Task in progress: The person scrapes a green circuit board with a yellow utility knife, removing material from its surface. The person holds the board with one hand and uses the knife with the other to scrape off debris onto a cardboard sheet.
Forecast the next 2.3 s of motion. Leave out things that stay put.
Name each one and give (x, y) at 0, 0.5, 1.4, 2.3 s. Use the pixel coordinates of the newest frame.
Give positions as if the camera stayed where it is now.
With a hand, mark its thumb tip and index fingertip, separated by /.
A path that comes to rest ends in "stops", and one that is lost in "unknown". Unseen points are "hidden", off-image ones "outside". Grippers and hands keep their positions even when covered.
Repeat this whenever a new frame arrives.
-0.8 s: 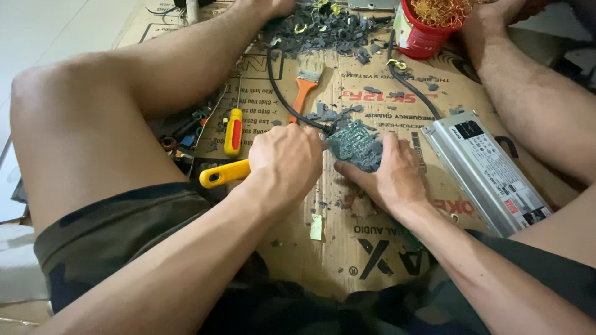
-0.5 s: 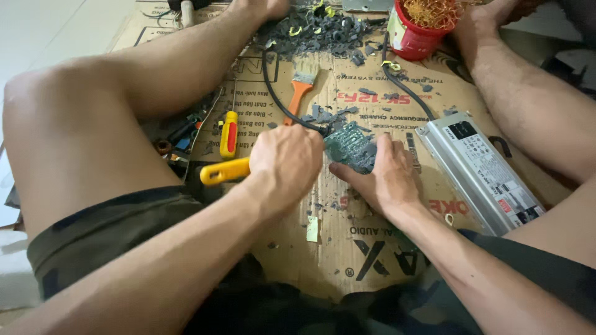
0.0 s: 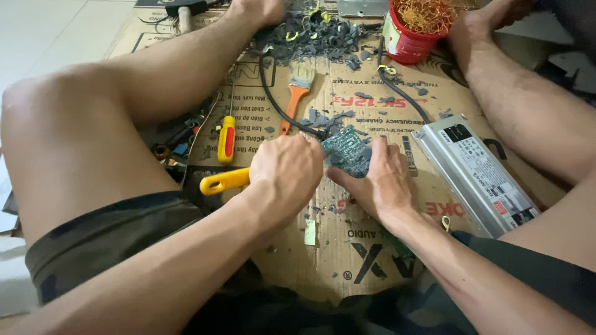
yellow utility knife: (226, 181) (219, 185) (211, 185) (216, 198)
green circuit board: (351, 154) (348, 154) (351, 155) (355, 167)
left hand: (304, 157)/(295, 166) (298, 162)/(291, 170) (291, 155)/(287, 167) (309, 166)/(288, 178)
right hand: (324, 167)/(366, 150) (321, 165)/(370, 147) (323, 165)/(371, 149) (331, 181)/(375, 160)

